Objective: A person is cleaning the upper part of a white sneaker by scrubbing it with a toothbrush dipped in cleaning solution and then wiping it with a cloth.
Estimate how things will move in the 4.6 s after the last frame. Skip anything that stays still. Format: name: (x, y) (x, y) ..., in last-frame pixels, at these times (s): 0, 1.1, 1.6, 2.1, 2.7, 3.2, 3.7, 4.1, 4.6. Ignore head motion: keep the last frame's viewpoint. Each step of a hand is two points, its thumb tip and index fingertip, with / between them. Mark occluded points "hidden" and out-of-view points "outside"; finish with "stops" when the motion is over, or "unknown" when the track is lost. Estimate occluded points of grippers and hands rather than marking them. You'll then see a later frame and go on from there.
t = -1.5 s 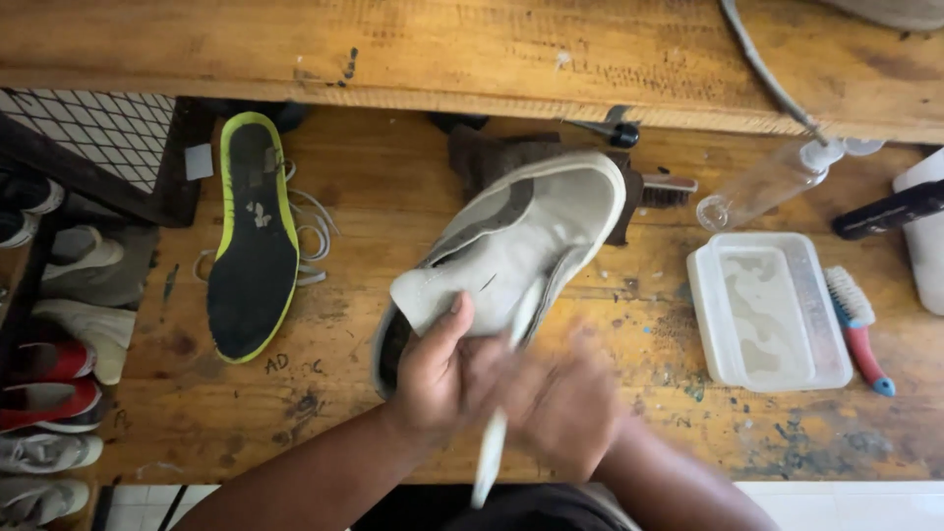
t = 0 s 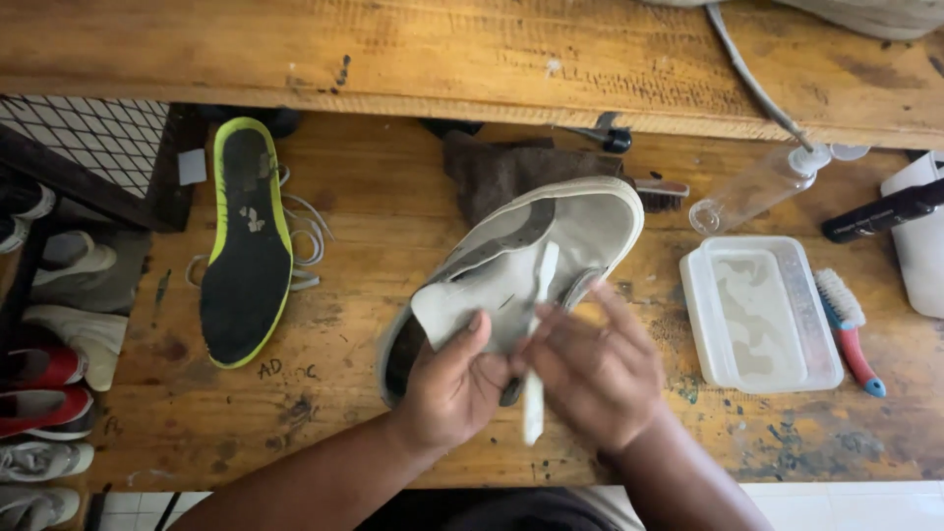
white toothbrush: (538, 344) (506, 415) (519, 414) (523, 406) (525, 395) (522, 407) (515, 410) (540, 352) (534, 341)
left hand: (482, 315)/(522, 281) (473, 319)/(534, 338) (478, 320)/(539, 313) (476, 319)/(527, 310) (483, 323)/(525, 346) (485, 324)/(536, 330) (478, 325)/(534, 333) (478, 316)/(512, 279) (470, 318)/(520, 302)
right hand: (531, 380)/(526, 360) (553, 385)/(512, 403) (499, 406)/(500, 407) (523, 414)/(515, 407) (526, 413)/(514, 398) (525, 403)/(509, 396) (537, 414)/(509, 391) (542, 382)/(550, 350) (543, 383)/(525, 366)

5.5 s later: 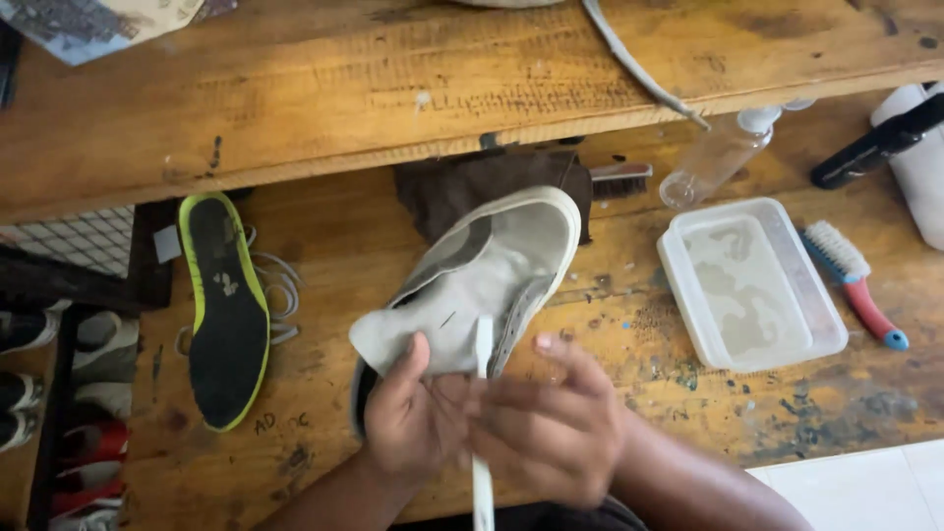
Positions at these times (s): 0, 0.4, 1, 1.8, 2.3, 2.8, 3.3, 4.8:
white and grey sneaker: (469, 299) (471, 295) (443, 308) (407, 318) (401, 315) (419, 335) (433, 347) (440, 344)
white toothbrush: (482, 425) (489, 362) (562, 389) (489, 377) stops
brown cloth: (491, 187) (491, 187) (491, 187) (491, 187) (483, 189) (533, 196) (482, 283) (502, 280)
left hand: (415, 332)/(461, 301) (425, 322)/(471, 289) (417, 304)/(454, 275) (389, 294)/(400, 270) (390, 290)/(407, 279) (414, 312)/(433, 314) (453, 309)/(463, 312) (449, 308)/(463, 324)
right hand: (505, 368)/(483, 350) (485, 363)/(480, 346) (607, 355)/(588, 339) (567, 267)/(577, 235) (552, 200)/(552, 181) (615, 218)/(603, 193) (492, 347)/(467, 340) (520, 320)/(480, 321)

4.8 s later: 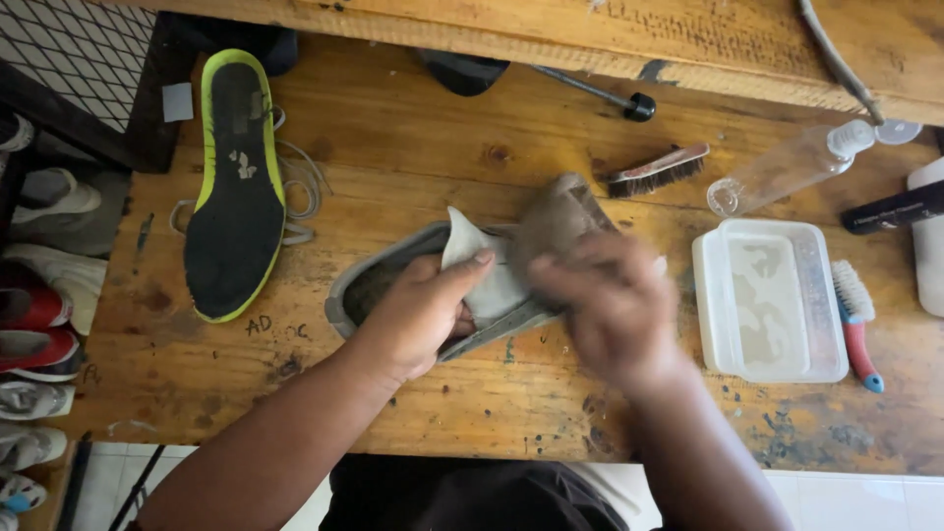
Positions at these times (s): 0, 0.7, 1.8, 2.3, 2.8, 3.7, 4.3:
brown cloth: (568, 236) (570, 244) (574, 228) (595, 224) (576, 233) (574, 239) (563, 249)
left hand: (493, 252)/(493, 273) (489, 257)/(491, 276) (494, 260)/(495, 284) (497, 262)/(494, 280) (492, 263)/(491, 281) (510, 314)/(519, 290) (501, 306)/(528, 282)
right hand: (578, 280)/(538, 272) (548, 294)/(512, 293) (605, 273)/(556, 260) (629, 260)/(596, 240) (578, 280)/(564, 281) (629, 273)/(591, 238) (609, 257)/(574, 245)

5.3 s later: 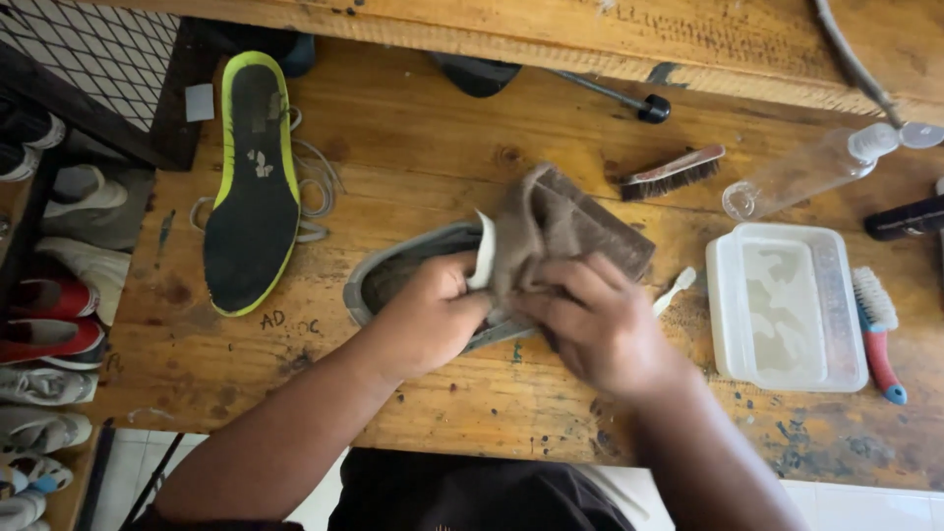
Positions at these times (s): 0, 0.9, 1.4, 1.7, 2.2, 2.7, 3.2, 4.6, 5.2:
white and grey sneaker: (475, 286) (457, 313) (449, 325) stops
white toothbrush: (656, 308) (656, 308) (656, 308) (656, 308) (656, 308) (656, 308) (656, 308) (687, 347) (809, 350)
brown cloth: (568, 240) (656, 231) (569, 235) (554, 230) (559, 220) (557, 217) (535, 197) stops
left hand: (496, 297)/(527, 277) (448, 310)/(437, 333) (448, 313)/(451, 321) (457, 273)/(403, 307) (452, 274)/(406, 311) (453, 275)/(410, 312) (462, 270)/(410, 299) (455, 259)/(401, 291) (462, 262)/(407, 291)
right hand: (542, 307)/(515, 301) (721, 245)/(733, 198) (631, 273)/(614, 210) (554, 289)/(570, 233) (559, 282)/(568, 263) (570, 264)/(569, 248) (613, 260)/(630, 260) (704, 383)/(706, 364) (830, 399)/(827, 363)

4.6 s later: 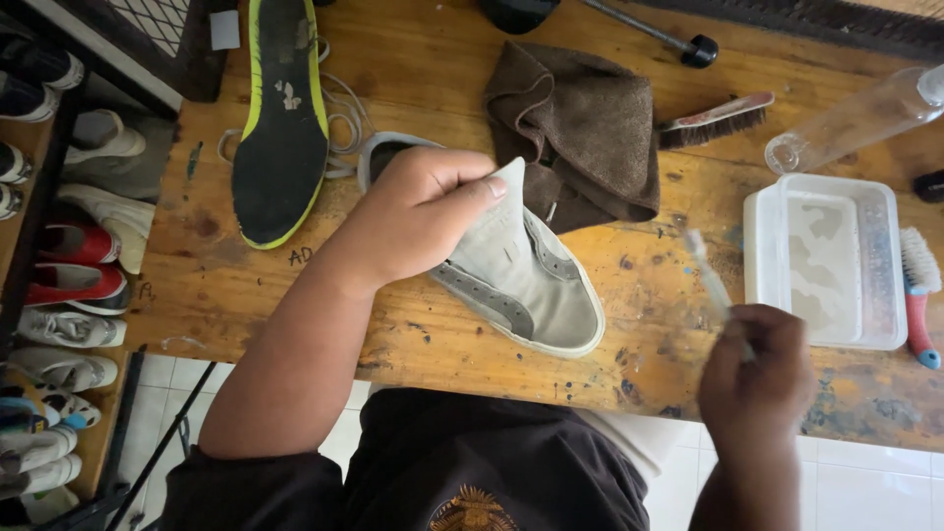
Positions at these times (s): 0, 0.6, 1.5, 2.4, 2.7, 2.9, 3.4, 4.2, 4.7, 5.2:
white and grey sneaker: (487, 249) (487, 251) (516, 257) (508, 263) (526, 268) (522, 264) (525, 267) (543, 269) (556, 269) (565, 267)
white toothbrush: (723, 299) (851, 306) (881, 305) (640, 244) (641, 231) (598, 256) (588, 263) (620, 247) (628, 247) (631, 246)
left hand: (500, 185)/(445, 213) (506, 189)/(450, 215) (528, 200)/(479, 231) (540, 225)/(498, 259) (558, 239)/(514, 273) (540, 239)/(549, 271) (549, 243)/(539, 282) (556, 242)/(545, 279) (562, 242)/(543, 285) (581, 244)/(527, 271)
right hand: (739, 334)/(743, 315) (870, 354)/(870, 318) (904, 321)/(899, 298) (637, 210)/(674, 260) (645, 202)/(658, 227) (615, 216)/(637, 251) (612, 221)/(631, 259) (632, 217)/(656, 254) (642, 218)/(653, 250) (651, 219)/(655, 255)

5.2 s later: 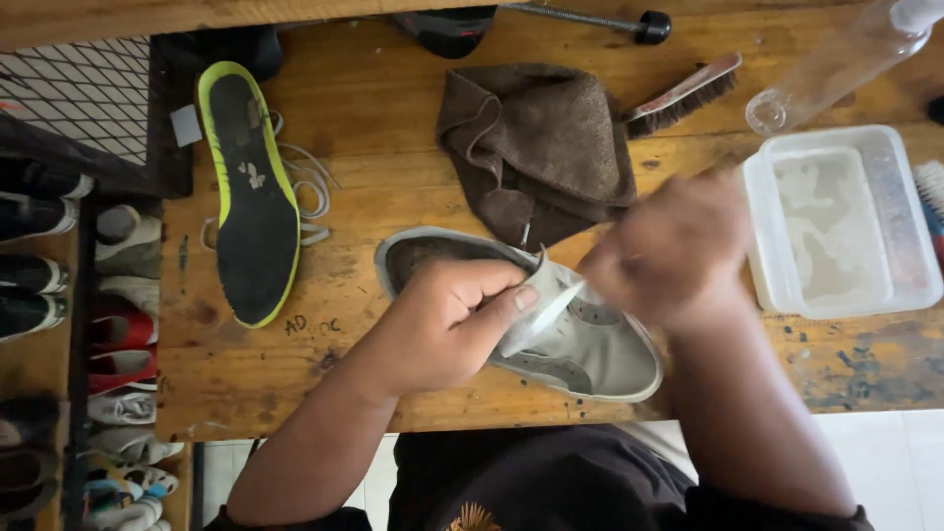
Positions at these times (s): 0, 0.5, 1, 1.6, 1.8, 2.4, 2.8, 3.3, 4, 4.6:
white and grey sneaker: (519, 317) (526, 316) (528, 315) (523, 316) (525, 318) (524, 316) (527, 318) (536, 335) (537, 328) (539, 327)
white toothbrush: (586, 280) (594, 282) (598, 279) (580, 292) (603, 271) (577, 292) (607, 267) (612, 275) (588, 299) (606, 278)
left hand: (531, 291)/(482, 329) (532, 292)/(483, 327) (533, 293)/(483, 326) (536, 296)/(485, 331) (534, 294)/(492, 335) (534, 292)/(482, 331) (534, 288)/(479, 327) (524, 284)/(508, 341) stops
right hand: (606, 243)/(619, 278) (616, 247)/(616, 280) (600, 256)/(594, 269) (613, 238)/(645, 275) (630, 229)/(654, 266) (631, 244)/(645, 275) (630, 228)/(649, 263) (616, 249)/(654, 284) (600, 274)/(609, 297) (624, 235)/(649, 271)

